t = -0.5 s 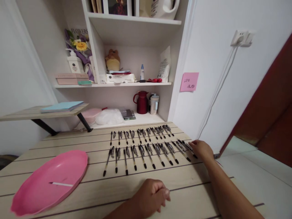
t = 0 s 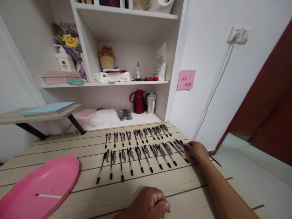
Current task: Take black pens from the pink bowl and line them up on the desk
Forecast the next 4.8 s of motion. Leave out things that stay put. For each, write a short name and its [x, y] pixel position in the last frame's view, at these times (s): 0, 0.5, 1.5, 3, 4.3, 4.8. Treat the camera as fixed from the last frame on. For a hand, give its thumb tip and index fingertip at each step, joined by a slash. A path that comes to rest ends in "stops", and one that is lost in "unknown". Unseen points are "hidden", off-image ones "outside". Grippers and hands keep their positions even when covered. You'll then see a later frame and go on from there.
black pen: [185, 147] [189, 152] [183, 141] [145, 177] [146, 168] [145, 167]
left hand: [166, 205]/[170, 215] [167, 205]/[169, 215] [163, 189]/[164, 192] [147, 170]/[152, 169] stops
right hand: [186, 145]/[187, 147] [188, 144]/[189, 147] [187, 151]/[188, 155] [168, 151]/[167, 149] [150, 158]/[149, 150] [149, 159]/[147, 154]

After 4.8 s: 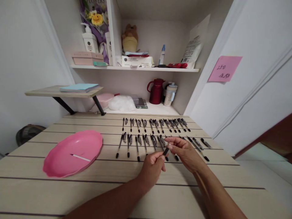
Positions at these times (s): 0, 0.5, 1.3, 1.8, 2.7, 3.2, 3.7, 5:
clear and black pen cap: [206, 144] [206, 144] [206, 144] [206, 144] [204, 142] [183, 132] [174, 136] [166, 143]
right hand: [169, 146]/[166, 141] [171, 147]/[169, 145] [170, 149]/[169, 146] [170, 148]/[167, 145] [201, 138]/[203, 139] [183, 135]/[182, 133] [173, 138]/[173, 135] [168, 143]/[165, 141]

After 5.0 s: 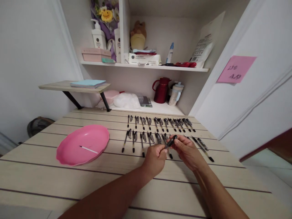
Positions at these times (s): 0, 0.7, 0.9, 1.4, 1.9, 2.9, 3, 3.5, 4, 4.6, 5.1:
black pen: [167, 146] [107, 127] [90, 140] [82, 149] stops
black pen: [205, 151] [205, 151] [205, 151] [205, 151] [205, 149] [166, 153] [155, 158] [149, 147] stops
clear and black pen cap: [172, 141] [113, 122] [94, 137] [91, 138] stops
left hand: [165, 152]/[170, 156] [104, 134]/[108, 134] [85, 145]/[87, 145] [120, 146]/[124, 144] [169, 186]/[172, 186] [159, 152]/[162, 149] [154, 147]/[157, 149] [152, 151]/[155, 155] [152, 152]/[156, 157] [153, 152]/[157, 158] [153, 153]/[158, 157]
right hand: [174, 140]/[171, 138] [182, 137]/[176, 138] [177, 138]/[173, 139] [210, 146]/[211, 150] [205, 147]/[207, 150] [173, 160]/[177, 163] [161, 163]/[167, 166] [167, 136]/[166, 133] [161, 138]/[161, 137] [160, 142]/[158, 141] [162, 142]/[158, 139]

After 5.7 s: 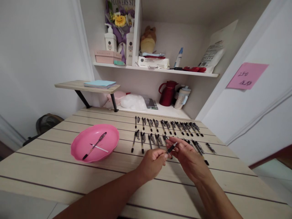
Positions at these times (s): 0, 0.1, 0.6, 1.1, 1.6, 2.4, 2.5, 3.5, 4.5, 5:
black pen: [170, 150] [170, 150] [171, 151] [171, 150] [169, 151] [167, 148] [167, 149] [166, 146] [118, 146] [96, 145]
clear and black pen cap: [210, 148] [210, 148] [210, 148] [210, 148] [200, 143] [180, 134] [177, 137] [172, 142] [124, 138] [104, 136]
left hand: [167, 155]/[171, 161] [166, 156]/[171, 161] [167, 157]/[170, 164] [167, 156]/[170, 163] [167, 156]/[171, 159] [165, 153]/[169, 157] [165, 153]/[169, 158] [163, 152]/[165, 153] [110, 137]/[109, 136] [171, 180]/[172, 177]
right hand: [177, 146]/[172, 142] [176, 146]/[174, 144] [176, 149]/[173, 145] [175, 148]/[173, 146] [197, 138]/[198, 139] [177, 136]/[178, 134] [174, 140]/[175, 137] [184, 138]/[180, 135] [209, 136]/[207, 138] [204, 147]/[206, 151]

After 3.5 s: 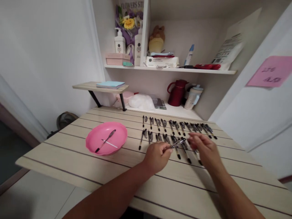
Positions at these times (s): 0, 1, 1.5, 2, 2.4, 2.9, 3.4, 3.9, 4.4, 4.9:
black pen: [173, 145] [126, 142] [107, 140] stops
black pen: [214, 157] [214, 157] [214, 157] [214, 157] [213, 154] [188, 154] [175, 150] stops
clear and black pen cap: [180, 142] [131, 135] [114, 132] stops
left hand: [171, 150]/[172, 152] [119, 133]/[118, 132] [178, 178]/[179, 176] [187, 189]/[186, 186] [185, 186]/[182, 186] [178, 152]/[179, 149] [175, 152]/[177, 157] [173, 152]/[177, 156] [174, 153]/[177, 160] [174, 153]/[177, 159]
right hand: [193, 138]/[190, 135] [223, 138]/[222, 140] [218, 150]/[219, 154] [220, 154]/[218, 152] [219, 158]/[217, 158] [191, 156]/[195, 159] [187, 137]/[186, 135] [183, 140]/[181, 139] [180, 144]/[179, 144] [181, 144]/[179, 143]

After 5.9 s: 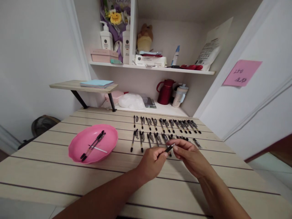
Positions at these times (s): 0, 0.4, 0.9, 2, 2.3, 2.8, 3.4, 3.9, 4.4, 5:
black pen: [168, 149] [167, 150] [167, 149] [162, 146] [162, 146] [151, 133] [108, 140] [100, 146] stops
black pen: [194, 151] [194, 151] [194, 151] [194, 151] [194, 151] [194, 151] [194, 151] [194, 151] [194, 151] [169, 143]
clear and black pen cap: [197, 144] [197, 144] hidden [168, 138] [167, 140] [156, 130] [109, 138] stops
left hand: [167, 154]/[169, 160] [167, 154]/[169, 162] [166, 153]/[169, 159] [163, 151]/[167, 154] [164, 152]/[168, 156] [146, 137]/[149, 134] [105, 138]/[101, 144] [154, 161]/[153, 164] [173, 172]/[170, 173] [163, 145]/[164, 141]
right hand: [172, 147]/[169, 144] [172, 148]/[169, 144] [187, 134]/[187, 134] [168, 140]/[166, 135] [167, 143]/[165, 138] [192, 131]/[190, 130] [192, 145]/[195, 150] [193, 147]/[194, 146] [199, 148]/[198, 150] [172, 147]/[175, 149]

